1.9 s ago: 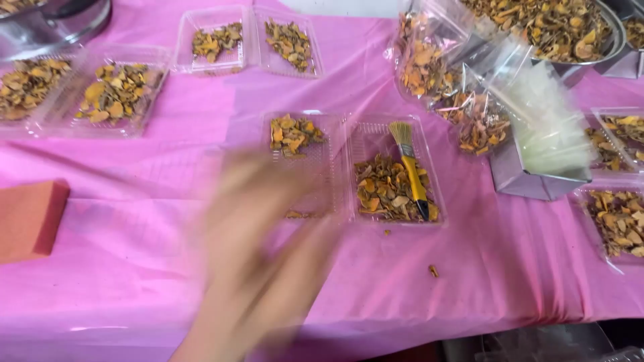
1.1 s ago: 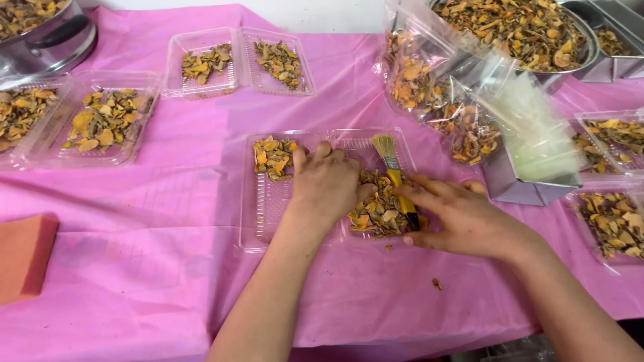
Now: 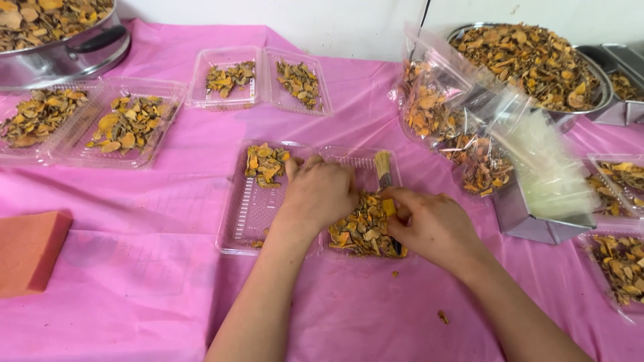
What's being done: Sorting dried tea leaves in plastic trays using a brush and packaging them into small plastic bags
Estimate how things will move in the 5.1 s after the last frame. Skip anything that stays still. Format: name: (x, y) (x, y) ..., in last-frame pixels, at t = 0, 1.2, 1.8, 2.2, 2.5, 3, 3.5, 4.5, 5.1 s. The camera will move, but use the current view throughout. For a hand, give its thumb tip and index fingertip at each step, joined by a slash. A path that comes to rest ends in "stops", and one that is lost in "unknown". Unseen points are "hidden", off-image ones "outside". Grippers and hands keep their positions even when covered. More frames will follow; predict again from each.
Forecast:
clear plastic clamshell tray: (317, 201) (350, 192) (369, 192) (363, 199) stops
yellow-handled brush: (388, 203) (423, 213) stops
small clear zip bag: hidden hidden (544, 145) (581, 116) (416, 199) (406, 191) (407, 173) (411, 170) (416, 170)
left hand: (346, 194)/(346, 197) (336, 182)/(338, 181) (364, 190)/(358, 188) (409, 186)/(419, 123) (457, 259)/(470, 173) (437, 243)/(441, 156) (433, 185)/(445, 163) (388, 190)/(395, 134) (401, 190)/(399, 139)
right hand: (387, 223)/(384, 193) (558, 139)/(561, 126) (578, 140)/(577, 138) outside/(628, 146) (469, 183)/(458, 153) (455, 177)/(441, 167) (443, 192)/(431, 181) (446, 166)/(441, 164) (416, 208)/(407, 181)

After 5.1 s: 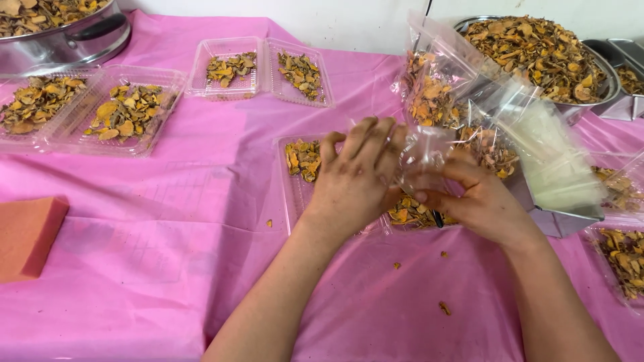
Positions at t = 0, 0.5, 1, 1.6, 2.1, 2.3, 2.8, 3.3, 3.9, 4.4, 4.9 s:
small clear zip bag: (418, 161) (422, 169) (417, 148) (385, 157) (270, 107) (266, 107) (272, 108) (293, 146) (307, 146) (306, 145) (282, 122)
small bunch of dried orange-brown leaves: (304, 160) (304, 160) (304, 160) (304, 160) (302, 161) (299, 161) (298, 166) (338, 121) (340, 119) (316, 127) (267, 167)
left hand: (403, 182)/(401, 128) (367, 165)/(390, 125) (356, 147)/(371, 127) (424, 196)/(406, 133) (303, 107)/(237, 63) (300, 103)/(232, 60) (301, 107)/(234, 60) (311, 174)/(289, 115) (320, 166)/(307, 117) (330, 168)/(303, 114) (314, 136)/(274, 88)
right hand: (418, 200)/(408, 173) (445, 173)/(422, 159) (449, 166)/(438, 124) (450, 165)/(428, 143) (317, 190)/(299, 154) (312, 178)/(297, 149) (313, 176)/(296, 153) (340, 141)/(327, 117) (355, 141)/(329, 113) (348, 134)/(321, 86) (292, 191)/(290, 159)

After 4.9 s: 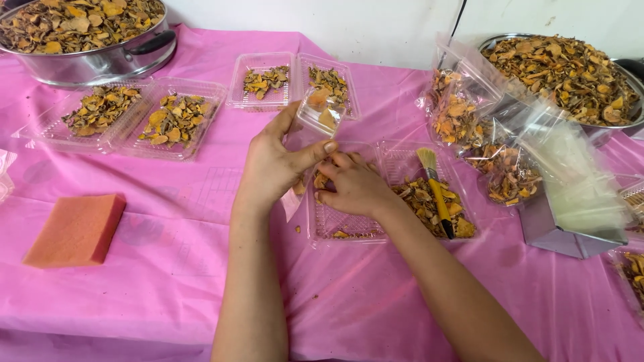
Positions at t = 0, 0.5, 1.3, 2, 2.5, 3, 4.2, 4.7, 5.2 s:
small clear zip bag: (314, 136) (319, 144) (331, 155) (331, 156) (327, 147) (292, 137) (329, 156) stops
small bunch of dried orange-brown leaves: (304, 179) hidden hidden (333, 161) (318, 167) (295, 165) hidden hidden hidden
left hand: (344, 151)/(308, 104) (334, 170)/(305, 112) (348, 180)/(330, 130) (355, 176)/(332, 125) (355, 164)/(329, 116) (290, 110)/(291, 96) (343, 182)/(323, 127) (344, 179)/(327, 125) (347, 175)/(326, 124)
right hand: (317, 198)/(316, 167) (341, 175)/(345, 173) (354, 150)/(344, 126) (366, 145)/(344, 127) (369, 133)/(345, 107) (360, 202)/(327, 173) (361, 149)/(363, 132) (365, 144)/(350, 129) (375, 146)/(354, 137)

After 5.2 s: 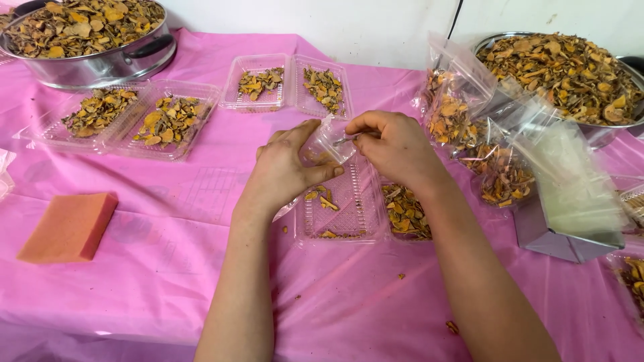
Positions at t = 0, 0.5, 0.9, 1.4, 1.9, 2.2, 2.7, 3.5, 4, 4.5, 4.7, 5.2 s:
small clear zip bag: (320, 153) (316, 144) (286, 131) (292, 132) (295, 134) (296, 136) (300, 133) (302, 137) (302, 134) (304, 137) stops
small bunch of dried orange-brown leaves: hidden (306, 176) (287, 164) (291, 167) (296, 170) (296, 169) (299, 170) (300, 173) (299, 171) (299, 174) (299, 172) (302, 169)
left hand: (337, 174)/(318, 123) (344, 163)/(323, 116) (301, 116)/(280, 86) (306, 121)/(281, 88) (311, 123)/(285, 93) (312, 123)/(286, 93) (317, 131)/(291, 101) (323, 134)/(296, 103) (322, 134)/(295, 104) (323, 134)/(295, 102) (320, 134)/(293, 104) (331, 137)/(296, 101)
right hand: (365, 144)/(344, 136) (363, 124)/(345, 105) (333, 171)/(317, 161) (317, 180)/(314, 169) (311, 171)/(321, 169) (306, 171)/(313, 170) (321, 167)/(325, 167) (317, 175)/(326, 171) (332, 174)/(334, 169) (323, 198)/(317, 195) (333, 193)/(327, 192) (340, 221)/(331, 215)

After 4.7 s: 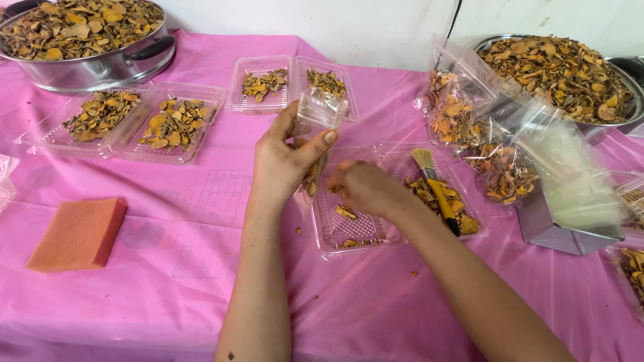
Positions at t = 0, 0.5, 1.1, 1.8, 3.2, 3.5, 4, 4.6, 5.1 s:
small clear zip bag: (315, 139) (320, 139) (331, 110) (335, 162) (332, 162) (327, 159) (326, 159) (342, 170) (331, 168)
small bunch of dried orange-brown leaves: (311, 175) (315, 172) (320, 171) (327, 170) (326, 164) (319, 162) (320, 163) (336, 177) (324, 169)
left hand: (333, 137)/(303, 107) (345, 140)/(307, 104) (345, 134)/(321, 76) (352, 183)/(333, 124) (347, 180)/(327, 124) (343, 177)/(318, 120) (344, 176)/(319, 120) (358, 192)/(339, 134) (348, 181)/(325, 126)
right hand: (341, 195)/(335, 194) (349, 222)/(339, 217) (358, 214)/(343, 211) (383, 144)/(380, 122) (356, 134)/(347, 121) (380, 200)/(386, 193) (379, 216)/(384, 217) (376, 151)/(376, 146) (351, 252)/(366, 249)

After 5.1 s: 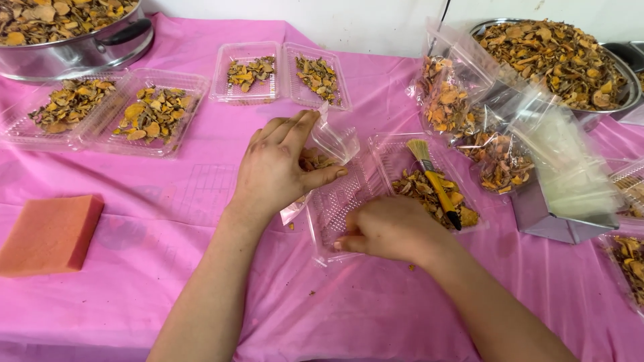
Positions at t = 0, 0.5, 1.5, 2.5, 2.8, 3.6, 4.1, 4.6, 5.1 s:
small clear zip bag: (322, 159) (322, 158) (359, 157) (419, 110) (408, 124) (441, 137) (434, 126) (440, 139) (467, 90)
small bunch of dried orange-brown leaves: (314, 161) (315, 160) (359, 170) (410, 129) (403, 142) (438, 155) (430, 145) (437, 167) (452, 130)
left hand: (339, 173)/(315, 115) (341, 174)/(317, 114) (329, 143)/(305, 92) (435, 44)/(428, 52) (442, 74)/(435, 79) (438, 69)/(415, 110) (411, 58)/(402, 96) (463, 77)/(459, 88) (467, 51)/(426, 105)
right hand: (344, 246)/(359, 242) (352, 233)/(350, 229) (375, 129)/(377, 111) (474, 67)/(473, 53) (437, 96)/(437, 77) (480, 86)/(497, 68) (498, 76)/(499, 74) (489, 91)/(495, 67) (486, 51)/(497, 49)

